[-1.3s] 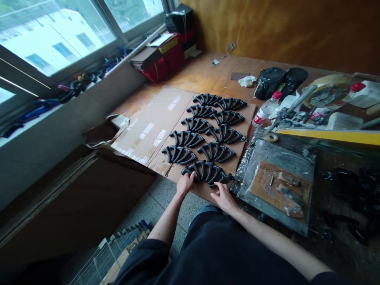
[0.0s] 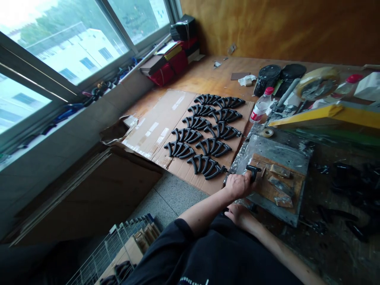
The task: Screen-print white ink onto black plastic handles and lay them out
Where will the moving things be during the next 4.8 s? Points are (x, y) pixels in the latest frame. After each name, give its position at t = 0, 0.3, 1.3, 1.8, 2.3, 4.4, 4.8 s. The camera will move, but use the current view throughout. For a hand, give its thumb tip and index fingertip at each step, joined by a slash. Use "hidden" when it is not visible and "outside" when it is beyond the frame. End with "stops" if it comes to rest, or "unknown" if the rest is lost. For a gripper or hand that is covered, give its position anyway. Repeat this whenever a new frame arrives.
cardboard sheet with rows of black handles: (183, 135) (183, 135) (162, 128) (163, 130) (129, 106) (180, 117) (182, 118)
left hand: (257, 185)/(249, 178) (227, 176)/(223, 177) (130, 137)/(128, 136) unknown
right hand: (228, 214)/(225, 210) (227, 212)/(222, 206) (208, 185)/(215, 195) (199, 173)/(204, 180) (186, 133)/(188, 127) (232, 90)/(230, 95) (220, 120)/(230, 118)

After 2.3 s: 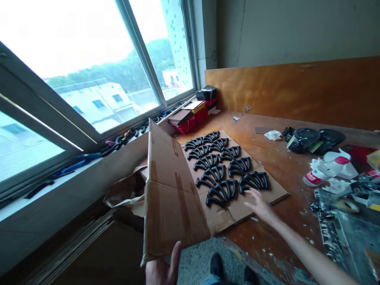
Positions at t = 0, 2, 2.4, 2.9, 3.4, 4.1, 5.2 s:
cardboard sheet with rows of black handles: (193, 178) (224, 174) (226, 176) (233, 187) (239, 192) (350, 232) (350, 232)
left hand: (175, 243)/(171, 244) (198, 218)/(199, 222) (202, 210)/(197, 209) (227, 238)/(219, 238) (231, 243)/(224, 243) outside unknown
right hand: (248, 206)/(246, 195) (293, 154)/(283, 156) (279, 184)/(286, 180) (290, 195)/(293, 191) (303, 219)/(292, 207) outside unknown

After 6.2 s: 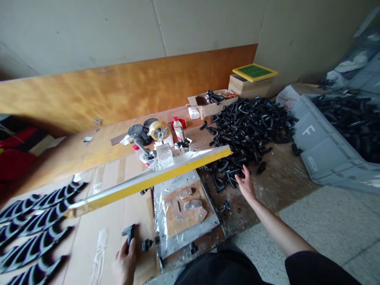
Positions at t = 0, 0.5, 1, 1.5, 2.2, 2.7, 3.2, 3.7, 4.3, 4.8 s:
black plastic handle: (129, 236) (132, 237) (133, 240) (131, 243) (127, 248) stops
black plastic handle: hidden hidden (238, 165) (177, 206) hidden hidden hidden hidden hidden hidden
screen-printing frame with yellow edge: (160, 174) (160, 174) (160, 174) (160, 174) (177, 201) (187, 203) (186, 202) (186, 201) (187, 201) (175, 193)
small ink-covered squeegee: (164, 154) (164, 154) (164, 154) (164, 154) (164, 154) (175, 184) (174, 195) (178, 201) (186, 215) (165, 149)
right hand: (237, 176)/(244, 166) (246, 170)/(244, 165) (238, 165)/(237, 161) (188, 204)/(178, 204) (207, 173)/(205, 172) (175, 188)/(173, 183) (175, 197)/(177, 194) (181, 201)/(178, 205) (187, 211)/(182, 215) (198, 154)/(199, 154)

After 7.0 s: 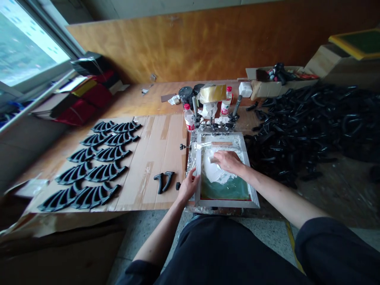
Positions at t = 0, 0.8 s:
small ink-covered squeegee: (214, 158) (213, 145)
right hand: (217, 163)/(215, 162) (213, 150)/(208, 137)

